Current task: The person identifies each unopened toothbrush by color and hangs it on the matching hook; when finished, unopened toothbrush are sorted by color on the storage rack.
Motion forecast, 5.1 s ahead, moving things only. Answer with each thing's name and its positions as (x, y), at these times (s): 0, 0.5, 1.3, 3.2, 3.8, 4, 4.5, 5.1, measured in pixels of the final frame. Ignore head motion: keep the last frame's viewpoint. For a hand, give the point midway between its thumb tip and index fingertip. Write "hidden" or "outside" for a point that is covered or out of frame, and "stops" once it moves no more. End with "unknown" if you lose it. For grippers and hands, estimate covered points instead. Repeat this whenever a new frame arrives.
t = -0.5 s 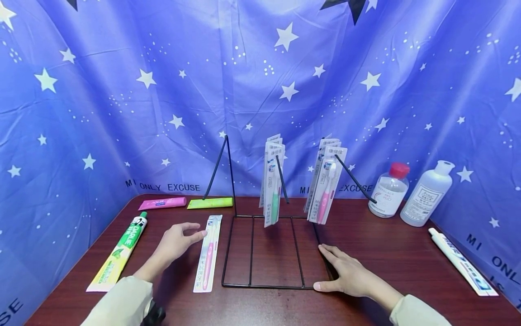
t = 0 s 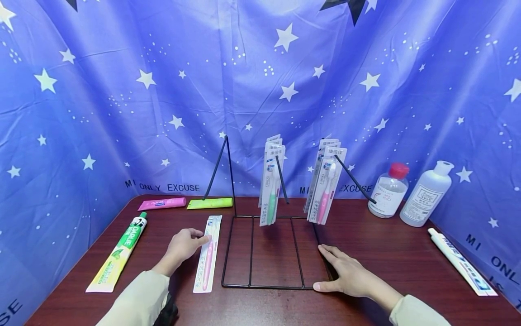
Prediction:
packaged pink toothbrush: (208, 253) (208, 253) (209, 244) (361, 241) (345, 224) (341, 216) (334, 200) (329, 189)
left hand: (208, 239) (209, 241) (210, 229) (361, 244) (346, 224) (343, 216) (336, 198) (332, 191)

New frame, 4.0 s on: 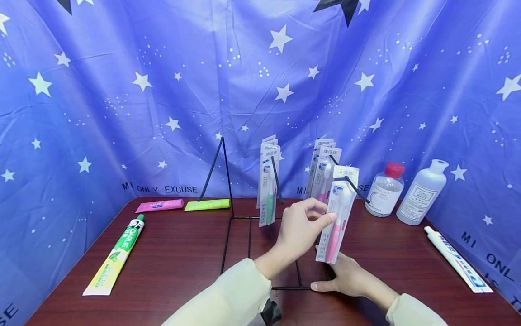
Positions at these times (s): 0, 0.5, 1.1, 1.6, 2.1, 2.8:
packaged pink toothbrush: (336, 216) (329, 199) (324, 189) stops
left hand: (338, 216) (331, 197) (327, 190) (319, 202) (294, 221) (243, 226)

